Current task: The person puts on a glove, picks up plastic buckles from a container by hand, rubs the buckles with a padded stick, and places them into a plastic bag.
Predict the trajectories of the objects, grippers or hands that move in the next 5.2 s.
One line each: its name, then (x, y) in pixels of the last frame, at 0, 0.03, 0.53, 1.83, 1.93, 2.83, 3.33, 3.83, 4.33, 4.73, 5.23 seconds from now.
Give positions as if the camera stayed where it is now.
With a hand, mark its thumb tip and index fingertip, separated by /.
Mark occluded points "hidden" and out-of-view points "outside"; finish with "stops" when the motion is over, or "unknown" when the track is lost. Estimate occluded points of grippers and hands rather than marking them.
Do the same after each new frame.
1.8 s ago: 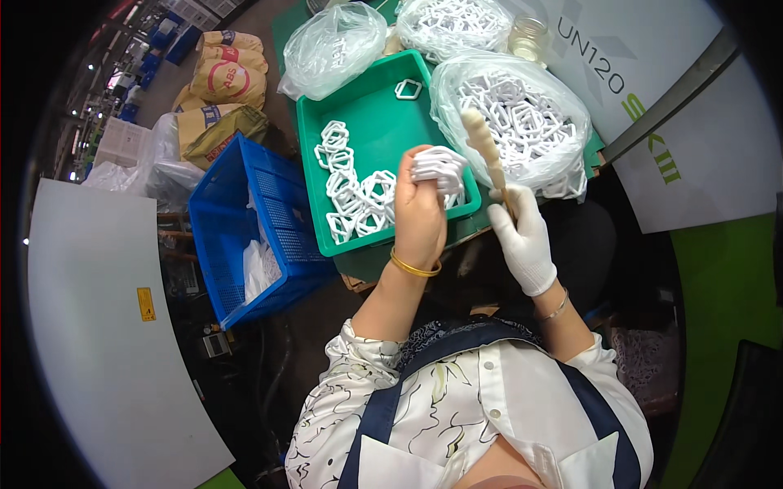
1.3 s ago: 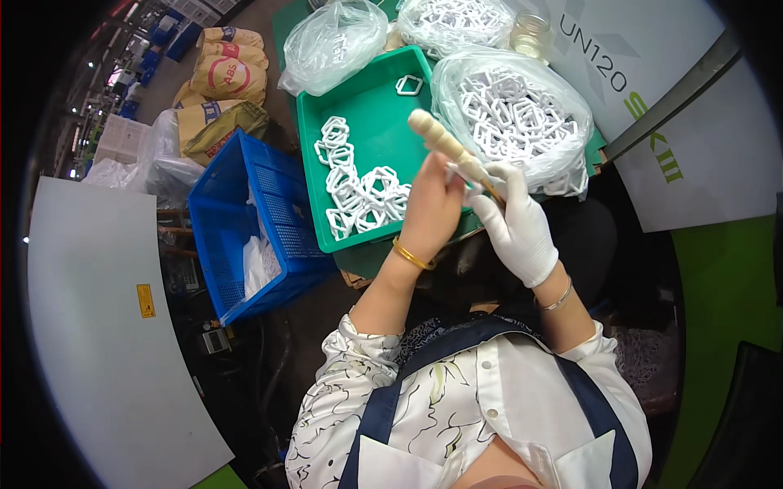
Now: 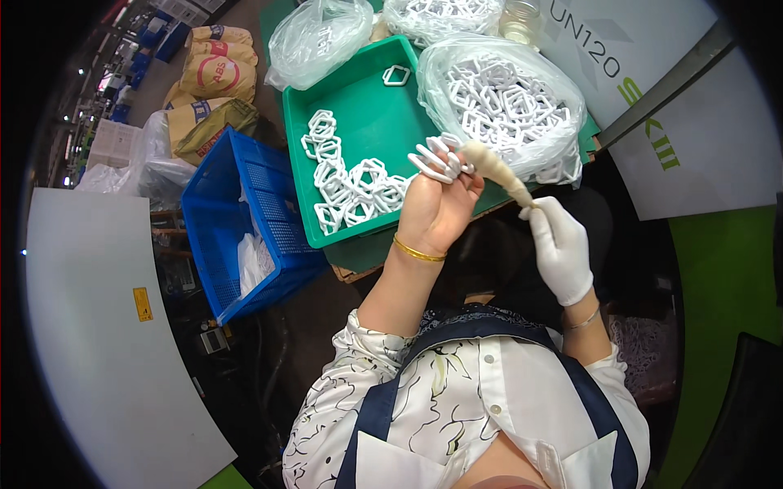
padded stick: (497, 171) (488, 173) (476, 136) (515, 147) (510, 144) outside (596, 62) (615, 167) (606, 167) stops
bunch of white plastic buckles: (439, 159) (441, 161) (473, 189) (443, 167) (448, 166) (419, 160) (408, 149) (404, 98) hidden hidden hidden
left hand: (441, 149)/(449, 147) (449, 151)/(458, 148) (473, 171)/(487, 165) (435, 166)/(450, 143) (441, 167)/(456, 142) (409, 158)/(420, 133) (401, 146)/(408, 123) (422, 68)/(393, 35) (382, 95)/(381, 66) (398, 95)/(393, 88) (374, 178)/(382, 163)
right hand: (533, 212)/(529, 214) (527, 212)/(523, 212) (498, 194)/(502, 179) (543, 192)/(536, 196) (539, 191)/(534, 191) (504, 18)/(496, 32) (594, 97)/(591, 82) (611, 198)/(616, 191) stops

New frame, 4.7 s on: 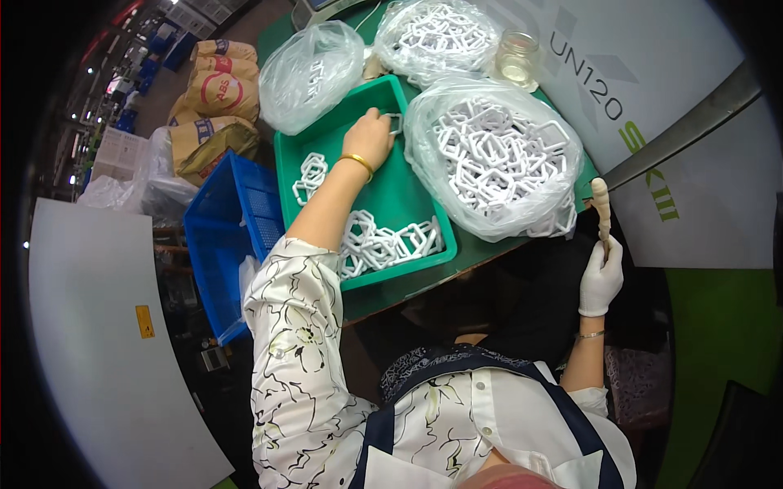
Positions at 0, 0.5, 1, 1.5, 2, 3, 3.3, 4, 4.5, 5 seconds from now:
padded stick: (602, 210) (602, 207) (600, 204) (601, 206) (460, 197) (424, 223) (424, 188) (427, 177) (386, 222) (364, 231)
bunch of white plastic buckles: hidden (363, 229) (357, 209) (358, 207) (405, 214) (375, 216) (414, 243) (415, 240) (417, 242) (425, 235)
white plastic buckle: hidden hidden (374, 209) (393, 189) stops
left hand: (388, 137)/(384, 129) (361, 233)/(369, 217) (347, 209)/(356, 198) (347, 208)/(356, 195) (395, 218)/(397, 197) (382, 208)/(396, 186) (421, 226)/(454, 199) (418, 232)/(437, 198) (396, 249)/(434, 197) (397, 240)/(429, 192)
right hand: (601, 241)/(605, 234) (601, 239)/(605, 232) (602, 237)/(606, 230) (600, 237)/(605, 231) (493, 246)/(489, 235) (455, 260)/(456, 241) (435, 256)/(437, 243) (441, 249)/(455, 226) (420, 273)/(430, 253) (410, 275)/(416, 258)

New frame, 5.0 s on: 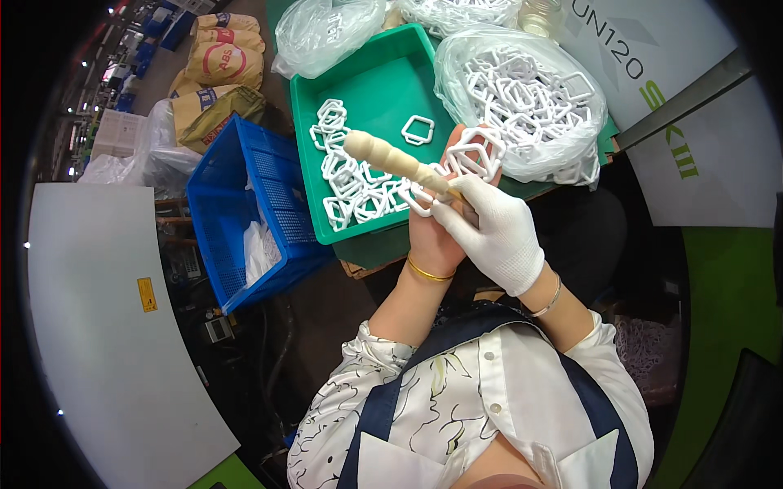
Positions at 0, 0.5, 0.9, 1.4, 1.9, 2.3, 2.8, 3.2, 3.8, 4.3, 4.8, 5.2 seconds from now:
padded stick: (394, 160) (481, 137) (618, 118) (621, 157) (621, 164) (616, 164) (612, 163) (606, 156) (599, 132) (598, 92) (566, 89) (605, 62)
clear plastic bag of white buckles: (522, 104) (522, 104) (522, 104) (522, 104) (522, 104) (522, 104) (522, 104) (522, 104) (522, 104) (522, 104) (524, 100) (533, 75)
bunch of white plastic buckles: (458, 167) (452, 171) (436, 34) hidden hidden hidden hidden hidden hidden hidden hidden hidden
left hand: (430, 169)/(460, 127) (447, 164)/(443, 129) (456, 54)/outside (510, 108)/(522, 81) (496, 110)/(499, 102) (506, 73)/(498, 69) (508, 92)/(503, 86) (510, 92)/(512, 91) (490, 51)/(484, 56) (489, 48)/(481, 50) (481, 66)/(457, 41) outside/(485, 11)
right hand: (442, 209)/(449, 189) (522, 177)/(518, 178) (622, 169)/(609, 169) (624, 194)/(617, 194) (622, 199)/(617, 197) (619, 202)/(615, 198) (616, 199)/(614, 195) (613, 192)/(612, 190) (604, 173)/(600, 166) (602, 132)/(598, 131) (564, 113)/(575, 122) (605, 88)/(610, 110)

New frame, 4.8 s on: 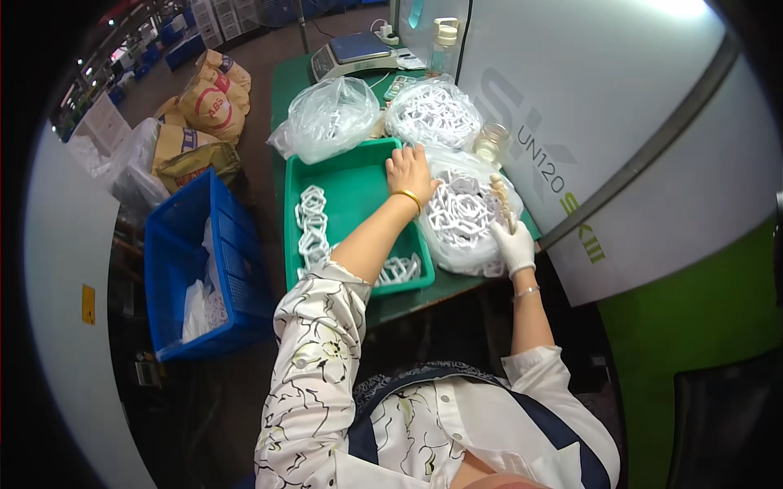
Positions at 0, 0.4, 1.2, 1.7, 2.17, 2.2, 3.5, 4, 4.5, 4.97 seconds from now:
padded stick: (502, 202) (534, 179) (534, 205) (550, 200) (492, 195) (479, 203) (471, 201) (456, 223) (456, 226) (463, 238)
clear plastic bag of white buckles: (467, 210) (477, 188) (460, 206) (469, 187) (458, 181) (456, 184) (459, 186) (460, 192) stops
left hand: (438, 180)/(424, 157) (444, 125)/(451, 136) (421, 157)/(429, 174) (427, 126)/(450, 134) (443, 202)/(453, 189) (444, 211)/(454, 199) (430, 220)/(435, 210) (364, 287)/(363, 261) (358, 274)/(358, 243) (408, 291)/(409, 260)
right hand: (498, 221)/(506, 229) (531, 200)/(533, 216) (513, 229)/(514, 232) (539, 216)/(522, 214) (520, 217)/(519, 222) (511, 220)/(511, 227) (498, 223)/(496, 230) (482, 232)/(486, 238) (478, 247)/(482, 253) (485, 262)/(485, 268)

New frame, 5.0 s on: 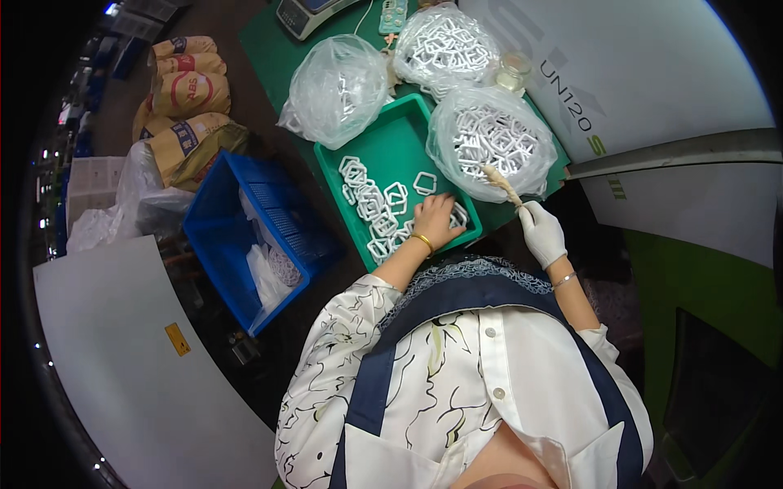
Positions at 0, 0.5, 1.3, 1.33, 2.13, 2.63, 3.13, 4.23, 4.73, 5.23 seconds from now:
padded stick: (502, 185) (510, 202) (485, 231) (484, 231) (498, 200) (491, 197) (432, 183) (487, 156) (467, 153) (496, 135)
bunch of white plastic buckles: hidden hidden (412, 177) (411, 176) (394, 170) (408, 197) (425, 194) (445, 191) (450, 193) (456, 185)
left hand: (460, 228)/(455, 200) (415, 193)/(400, 189) (406, 189)/(404, 180) (404, 187)/(404, 179) (392, 168)/(389, 160) (411, 203)/(419, 191) (415, 190)/(417, 174) (449, 179)/(468, 165) (462, 189)/(477, 169) (456, 185)/(466, 165)
right hand: (523, 209)/(523, 209) (533, 226)/(530, 229) (491, 259)/(491, 257) (494, 260)/(495, 258) (519, 226)/(517, 224) (512, 222)/(510, 220) (469, 214)/(466, 215) (483, 207)/(485, 195) (472, 200)/(487, 184) (474, 196)/(490, 184)

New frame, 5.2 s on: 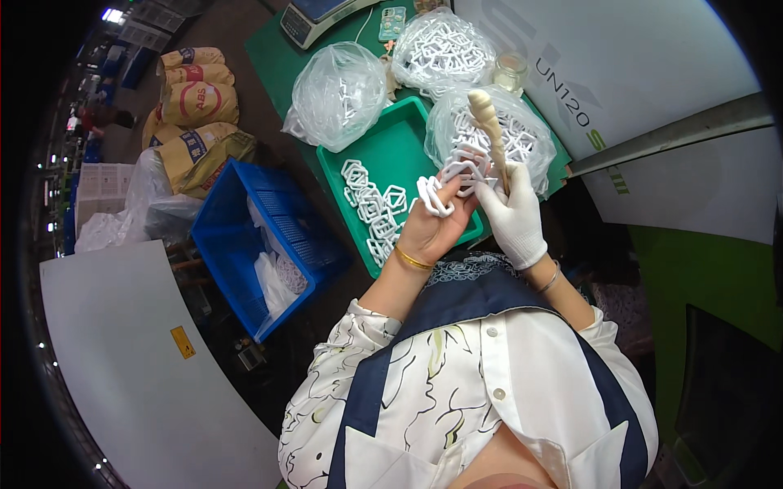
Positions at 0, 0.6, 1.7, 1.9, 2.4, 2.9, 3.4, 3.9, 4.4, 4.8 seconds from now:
padded stick: (489, 128) (512, 152) (590, 166) (565, 163) (538, 173) (534, 168) (527, 166) (525, 166) (525, 165) (514, 164)
bunch of white plastic buckles: hidden hidden hidden hidden (400, 195) (402, 192) (448, 197) (443, 210) (375, 192) (373, 197)
left hand: (452, 180)/(462, 160) (441, 169)/(458, 148) (406, 202)/(399, 175) (416, 228)/(408, 199) (409, 207)/(408, 194) (408, 199)/(405, 186) (444, 194)/(443, 187) (444, 212)/(447, 205) (380, 202)/(382, 197) (371, 205)/(372, 198)
right hand: (471, 189)/(486, 177) (526, 192)/(519, 197) (593, 202)/(582, 206) (575, 200)/(565, 203) (552, 207)/(546, 212) (551, 200)/(545, 205) (542, 199)/(537, 203) (541, 198)/(535, 202) (541, 195)/(535, 201) (533, 193)/(527, 198)

